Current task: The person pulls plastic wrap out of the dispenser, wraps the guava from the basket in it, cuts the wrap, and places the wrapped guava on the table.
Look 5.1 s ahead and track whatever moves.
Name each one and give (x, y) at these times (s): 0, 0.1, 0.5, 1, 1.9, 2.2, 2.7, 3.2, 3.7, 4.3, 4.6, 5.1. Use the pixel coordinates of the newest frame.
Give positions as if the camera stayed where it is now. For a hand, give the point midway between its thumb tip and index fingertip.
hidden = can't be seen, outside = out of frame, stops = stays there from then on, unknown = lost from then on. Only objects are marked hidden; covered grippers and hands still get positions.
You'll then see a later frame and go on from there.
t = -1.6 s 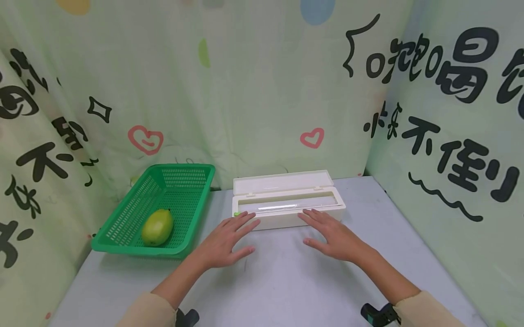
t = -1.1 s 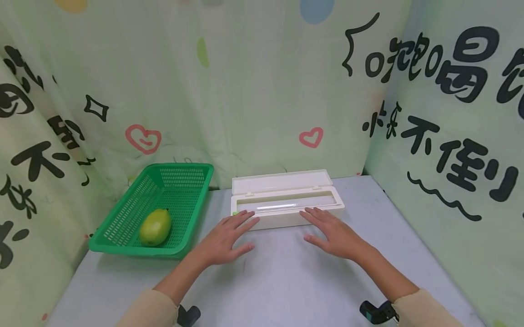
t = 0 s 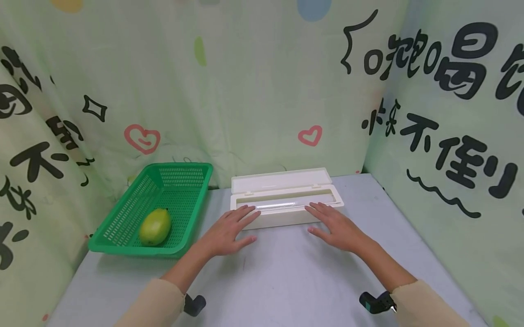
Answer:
left hand: (265, 224) (265, 223) (265, 221) (264, 215) (262, 210) (261, 208) (260, 205) (258, 203) (257, 204) stops
right hand: (313, 218) (313, 218) (314, 214) (316, 210) (318, 205) (318, 203) (319, 198) (319, 195) (318, 196) (320, 195) stops

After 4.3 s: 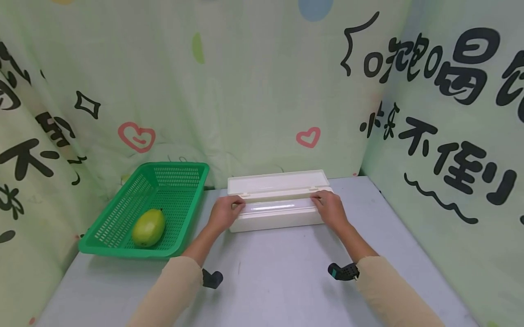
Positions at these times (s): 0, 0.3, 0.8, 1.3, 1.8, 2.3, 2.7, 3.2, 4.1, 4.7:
right hand: (318, 197) (318, 197) (320, 198) (321, 200) (322, 201) (324, 202) (325, 202) (326, 203) stops

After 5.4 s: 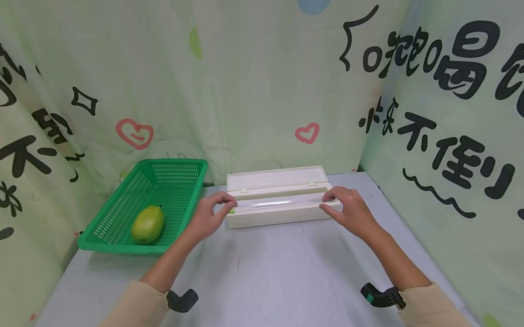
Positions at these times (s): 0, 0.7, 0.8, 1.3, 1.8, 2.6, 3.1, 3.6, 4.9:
left hand: (243, 203) (243, 207) (242, 208) (240, 207) (239, 204) (237, 201) (235, 199) (234, 195) (225, 189)
right hand: (328, 203) (329, 205) (329, 205) (331, 204) (333, 203) (337, 200) (338, 200) (341, 198) (342, 196)

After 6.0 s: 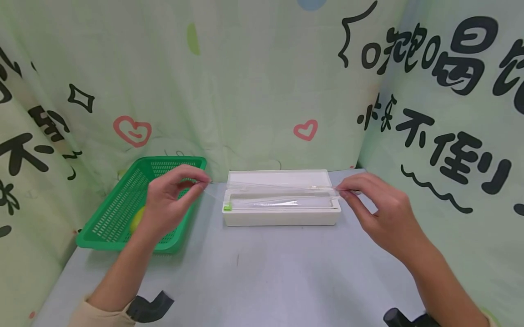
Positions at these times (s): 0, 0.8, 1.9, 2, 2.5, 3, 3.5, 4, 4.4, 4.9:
clear plastic wrap sheet: (276, 193) (276, 194) (280, 210) (279, 211) (279, 213) (280, 211) (282, 216) (281, 224) (280, 230) (280, 235)
left hand: (214, 183) (209, 184) (203, 202) (203, 204) (206, 204) (216, 204) (226, 212) (233, 222) (234, 229) (238, 235)
right hand: (344, 190) (353, 196) (363, 229) (363, 231) (357, 227) (351, 219) (344, 224) (338, 232) (337, 238) (334, 245)

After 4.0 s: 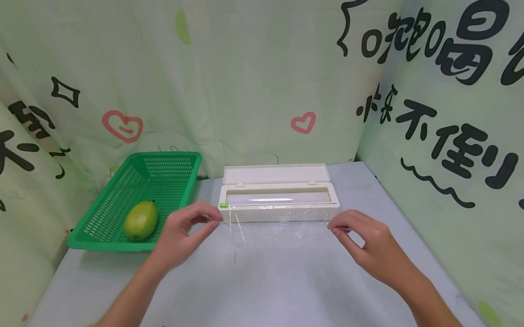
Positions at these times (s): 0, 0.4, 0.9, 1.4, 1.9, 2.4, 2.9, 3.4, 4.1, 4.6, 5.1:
clear plastic wrap sheet: (277, 226) (276, 232) (277, 236) (278, 242) (279, 247) (279, 253) (279, 273) stops
left hand: (228, 221) (229, 228) (233, 233) (237, 243) (238, 243) (240, 250) (243, 256) (243, 246) (247, 232) (246, 229) (241, 225)
right hand: (337, 230) (336, 235) (333, 242) (333, 251) (333, 256) (337, 253) (330, 265) (329, 249) (323, 239) (321, 232) (324, 226)

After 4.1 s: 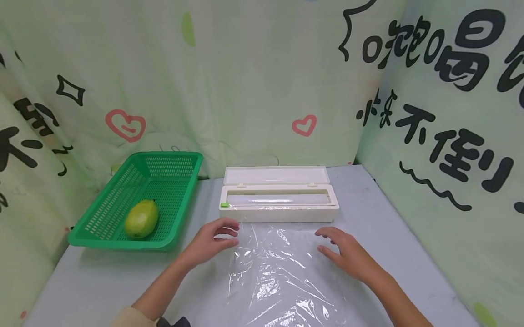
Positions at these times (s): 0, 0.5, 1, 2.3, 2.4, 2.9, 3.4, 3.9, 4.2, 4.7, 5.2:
clear plastic wrap sheet: (281, 274) (281, 274) (281, 274) (281, 274) (281, 274) (278, 266) (278, 261) stops
left hand: (247, 232) (246, 229) (241, 225) (252, 222) (251, 223) (248, 223) (248, 219) (245, 226) (242, 229) stops
right hand: (322, 240) (320, 233) (324, 227) (317, 222) (318, 222) (320, 218) (319, 215) (319, 227) (321, 228) (323, 225) (326, 224)

